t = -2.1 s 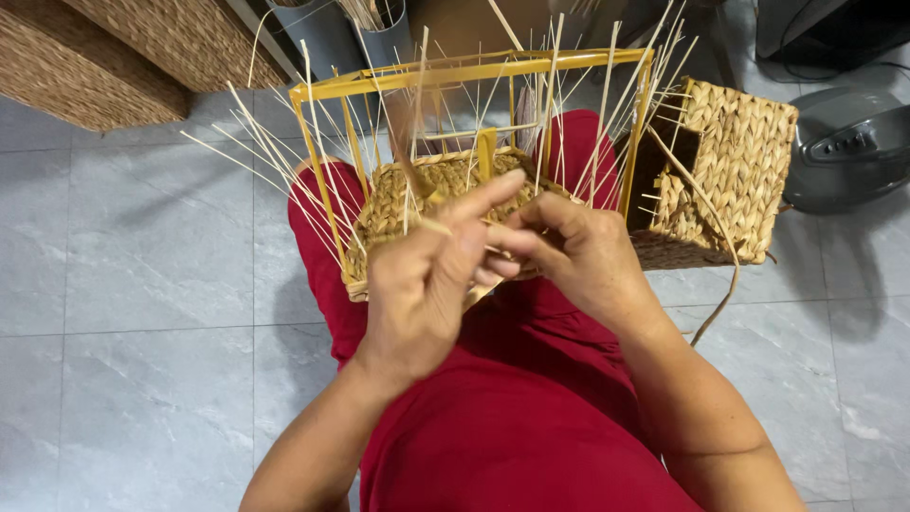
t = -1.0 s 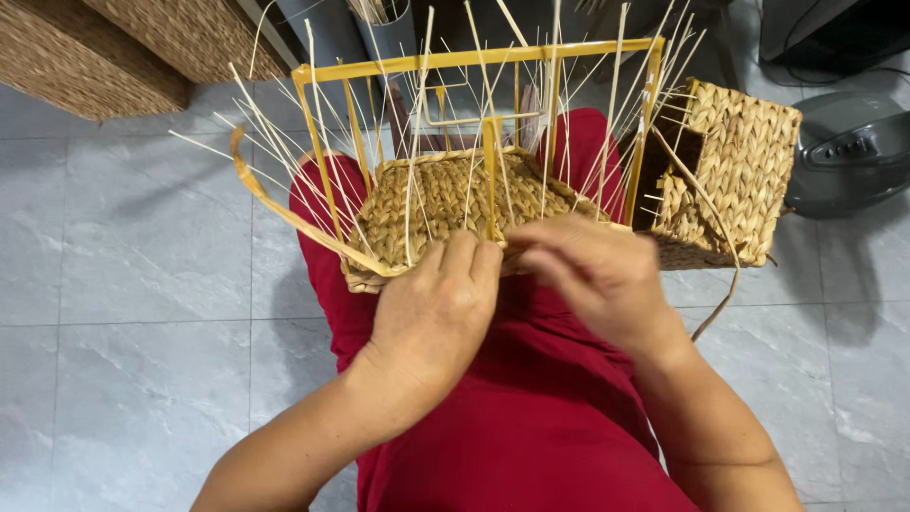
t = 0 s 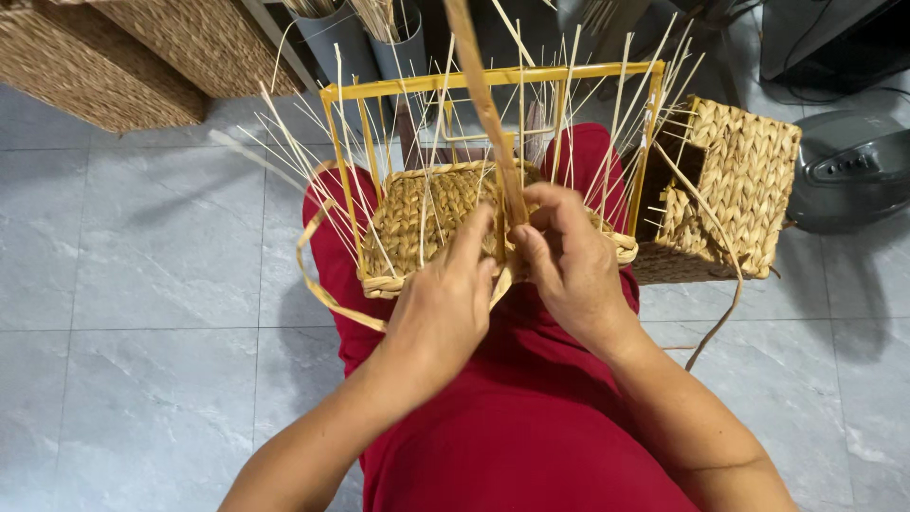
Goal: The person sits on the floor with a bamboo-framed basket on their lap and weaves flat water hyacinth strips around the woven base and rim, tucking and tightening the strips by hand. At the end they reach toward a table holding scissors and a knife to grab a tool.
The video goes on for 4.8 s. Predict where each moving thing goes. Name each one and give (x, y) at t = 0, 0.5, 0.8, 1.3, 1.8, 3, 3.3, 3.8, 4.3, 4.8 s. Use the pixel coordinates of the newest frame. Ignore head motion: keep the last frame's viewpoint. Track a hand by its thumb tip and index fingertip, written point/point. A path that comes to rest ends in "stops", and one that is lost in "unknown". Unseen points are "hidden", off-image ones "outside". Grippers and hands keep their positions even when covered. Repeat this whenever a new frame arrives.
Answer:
flat water hyacinth weaving strip with brown tip: (483, 107) (518, 97) (569, 97) (576, 118) (603, 109) (281, 315) (271, 315) (336, 284) (327, 288) (388, 272)
flat pale water hyacinth weaving strip: (341, 310) (450, 329) (450, 329) (450, 329) (450, 329) (450, 329) (357, 345) (327, 322) (304, 325) (402, 303)
left hand: (485, 267)/(477, 212) (495, 221)/(493, 174) (492, 216)/(501, 213) (465, 239)/(471, 203) (453, 254)/(446, 235) (180, 403)/(95, 431) (513, 370)/(503, 282) (479, 328)/(478, 244) (463, 290)/(465, 246) (545, 281)/(563, 228)
right hand: (524, 227)/(531, 199) (515, 229)/(518, 217) (515, 241)/(510, 229) (511, 283)/(517, 238) (506, 290)/(512, 239) (545, 284)/(551, 222) (536, 265)/(536, 226) (556, 275)/(579, 222) (584, 273)/(608, 231) (606, 221)/(604, 204)

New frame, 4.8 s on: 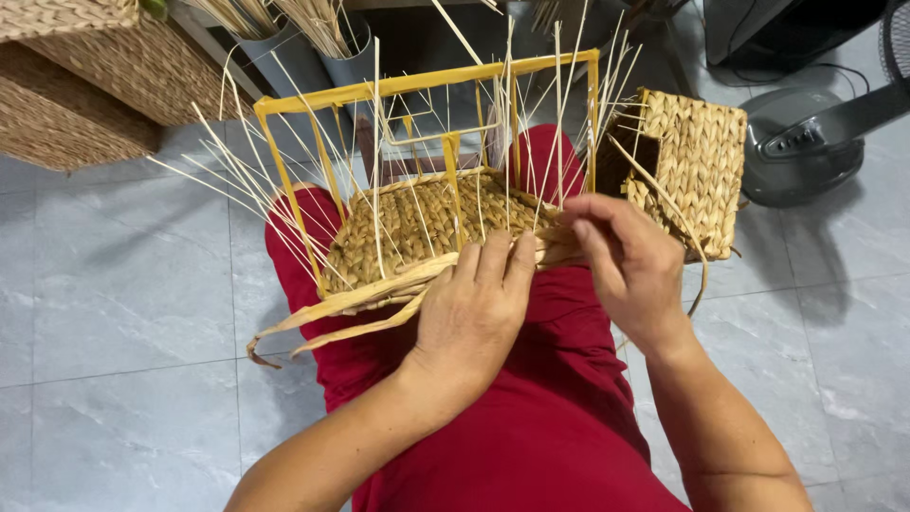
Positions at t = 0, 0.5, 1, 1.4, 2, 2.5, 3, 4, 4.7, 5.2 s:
unfinished woven basket with yellow frame: (441, 192) (440, 191) (439, 187) (439, 188) (435, 188) (435, 188) (443, 192) (461, 196) (457, 200) (461, 193)
flat water hyacinth weaving strip with brown tip: (348, 300) (348, 298) (346, 300) (345, 292) (354, 290) (360, 286) (306, 307) (297, 345) (399, 335) (352, 293)
flat pale water hyacinth weaving strip: (370, 327) (363, 324) (349, 323) (339, 321) (354, 319) (374, 318) (293, 332) (377, 124) (394, 292) (289, 333)
left hand: (514, 288)/(525, 234) (492, 286)/(499, 240) (477, 291)/(473, 246) (477, 293)/(472, 260) (491, 294)/(502, 253) (519, 278)/(537, 226) (428, 289)/(424, 284) (424, 230)/(436, 245) (377, 312)/(364, 300) (416, 300)/(417, 281)
right hand: (566, 223)/(563, 207) (550, 170)/(550, 154) (488, 219)/(492, 211) (478, 164)/(487, 164) (491, 185)/(503, 181) (558, 195)/(566, 192) (498, 257)/(483, 239) (478, 249)/(467, 238) (450, 254)/(454, 246) (473, 244)/(463, 227)

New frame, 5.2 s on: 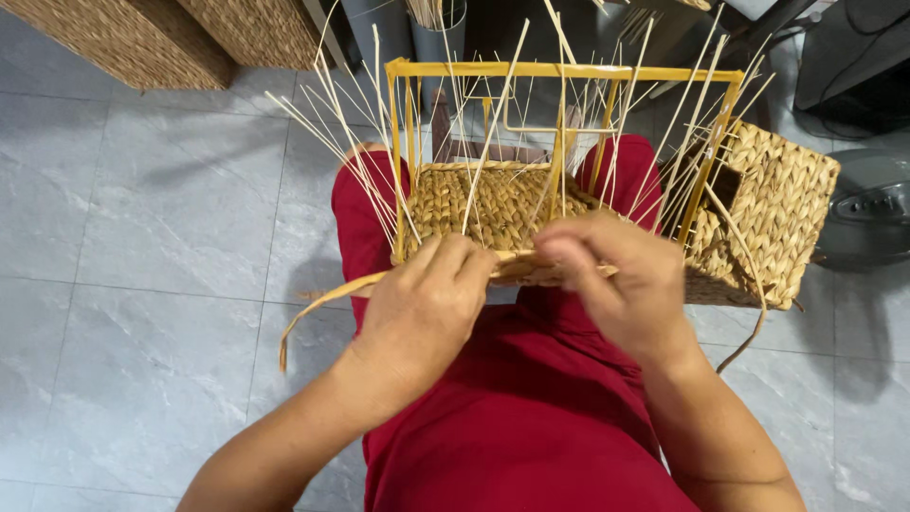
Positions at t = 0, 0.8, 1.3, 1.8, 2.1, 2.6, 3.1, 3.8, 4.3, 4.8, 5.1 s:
unfinished woven basket with yellow frame: (547, 185) (547, 185) (545, 188) (532, 187) (526, 173) (543, 182) stops
long curved water hyacinth strip: (752, 270) (752, 270) (752, 270) (752, 270) (752, 270) (733, 252) (610, 337) hidden hidden hidden hidden
flat water hyacinth weaving strip with brown tip: (420, 261) (358, 172) (332, 183) (419, 275) (337, 259) (343, 261) (338, 262) (338, 262) (322, 250) (323, 245) (340, 261)
flat pale water hyacinth weaving strip: (348, 287) (306, 322) (469, 283) (411, 312) (411, 312) (411, 312) (411, 312) (411, 312) (316, 290) (318, 307) (334, 310)
left hand: (478, 282)/(484, 263) (484, 216)/(496, 215) (456, 275)/(438, 216) (392, 290)/(384, 282) (335, 271)/(321, 249) (385, 296)/(377, 267) (565, 352)/(587, 301) (208, 320)/(195, 292) (486, 268)/(488, 248) (488, 269)/(477, 258) (460, 304)/(473, 249)
right hand: (550, 238)/(543, 219) (517, 239)/(516, 227) (498, 245)/(486, 234) (473, 247)/(484, 238) (631, 236)/(633, 215) (727, 250)/(739, 251) (618, 347)/(611, 340) (521, 243)/(518, 210) (537, 281)/(542, 273) (515, 267)/(522, 262) (512, 227)/(519, 223)

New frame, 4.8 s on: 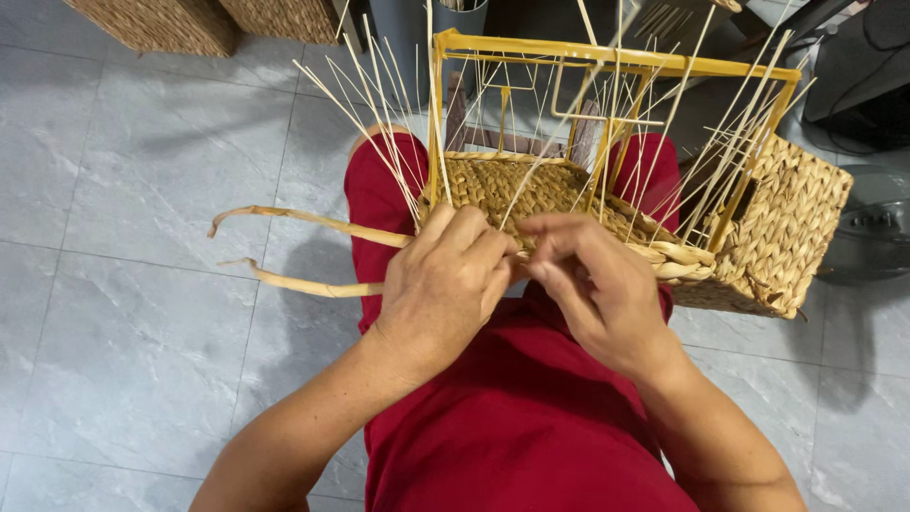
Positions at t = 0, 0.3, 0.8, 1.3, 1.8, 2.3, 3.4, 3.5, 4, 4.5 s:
unfinished woven basket with yellow frame: (586, 174) (585, 173) (585, 173) (586, 175) (586, 178) (582, 178) (590, 170) (590, 170) (546, 176) (536, 190)
flat water hyacinth weaving strip with brown tip: (341, 226) (359, 245) (263, 244) (301, 258) (293, 310) (316, 294) (303, 303) (304, 333) (403, 255) hidden
flat pale water hyacinth weaving strip: (334, 290) (352, 295) (437, 290) (399, 142) (358, 204) (318, 337) hidden hidden (399, 305) hidden
left hand: (513, 262)/(502, 250) (482, 296)/(500, 241) (442, 271)/(450, 231) (490, 219)/(501, 222) (450, 274)/(449, 233) (471, 293)/(467, 280) (469, 297)/(446, 272) (464, 284)/(450, 276) (378, 268)/(369, 254) (454, 381)/(476, 357)
right hand: (540, 262)/(548, 257) (538, 221)/(545, 217) (492, 261)/(494, 234) (521, 241)/(518, 230) (501, 243)/(493, 231) (498, 243)/(505, 229) (515, 234)/(504, 188) (511, 235)/(503, 186) (798, 243)/(791, 225) (717, 359)/(710, 359)

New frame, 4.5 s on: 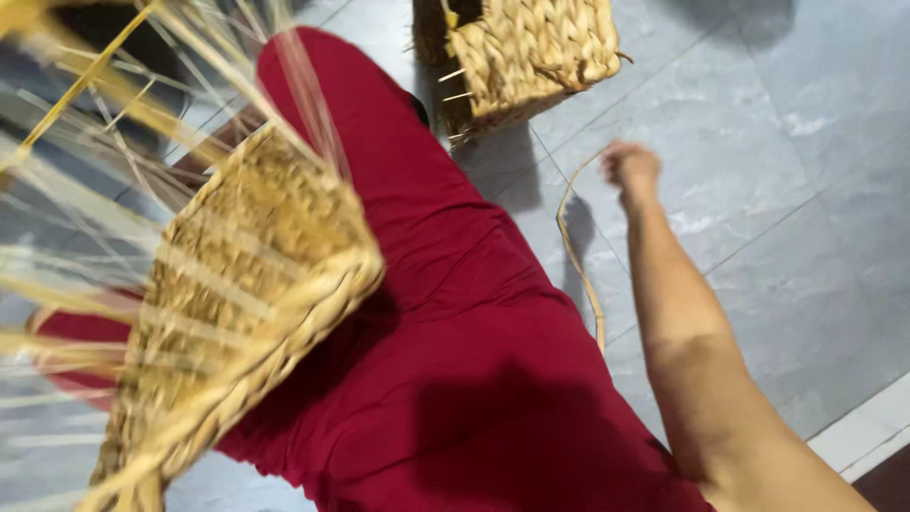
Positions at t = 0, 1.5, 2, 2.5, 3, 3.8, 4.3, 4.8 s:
unfinished woven basket with yellow frame: (199, 270) (113, 304) (113, 304) (113, 304) (113, 304) (114, 289) (81, 327) (145, 267)
long straight water hyacinth strip: (572, 249) (453, 390) outside outside outside (363, 184) stops
left hand: (332, 476)/(325, 450) (388, 456)/(406, 428) outside outside outside (217, 434)/(148, 459) (144, 473)/(134, 462) (132, 425)/(147, 410)
right hand: (615, 127)/(609, 133) (511, 359)/(480, 345) (464, 296)/(421, 270) (460, 189)/(460, 178) (586, 18)/(592, 9) (202, 357)/(113, 350) (174, 447)/(101, 444) (180, 379)/(149, 356)

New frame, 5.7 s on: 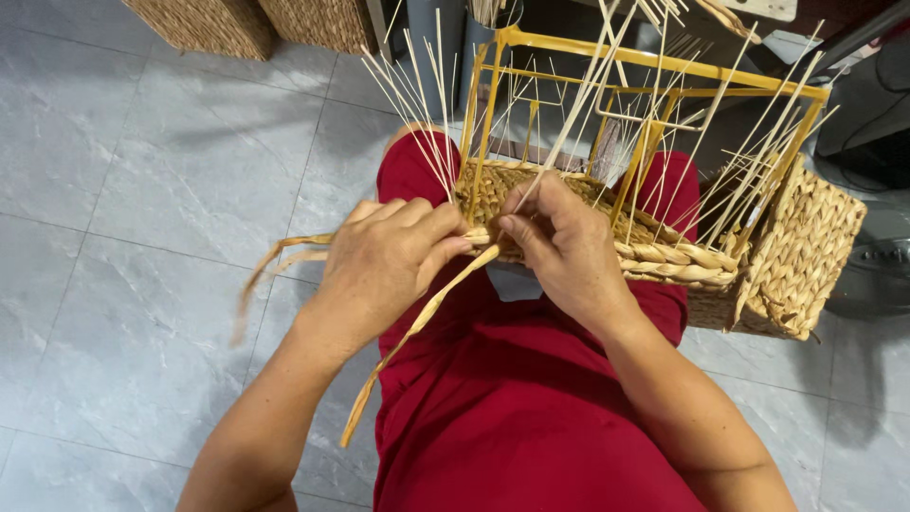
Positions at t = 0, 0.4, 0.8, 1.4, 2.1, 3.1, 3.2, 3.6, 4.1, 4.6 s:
unfinished woven basket with yellow frame: (619, 171) (618, 171) (618, 170) (617, 170) (617, 170) (612, 174) (612, 173) (611, 170) (609, 168) (601, 163)
flat pale water hyacinth weaving strip: (306, 257) (311, 291) (441, 245) (389, 282) (389, 282) (384, 254) (381, 251) (376, 258) (381, 258) (393, 245)
left hand: (473, 243)/(460, 219) (463, 271)/(482, 229) (456, 225)/(444, 205) (462, 186)/(484, 180) (226, 208)/(194, 178) (518, 268)/(530, 236) (518, 272)/(532, 238) (523, 275)/(539, 236) (551, 276)/(566, 236) (622, 235)/(610, 226)
right hand: (505, 219)/(512, 207) (525, 202)/(529, 180) (482, 229)/(484, 209) (487, 205)/(492, 198) (559, 182)/(559, 172) (583, 167)/(600, 167) (563, 190)/(585, 186) (587, 170)/(592, 168) (622, 182)/(616, 180) (671, 205)/(681, 214)

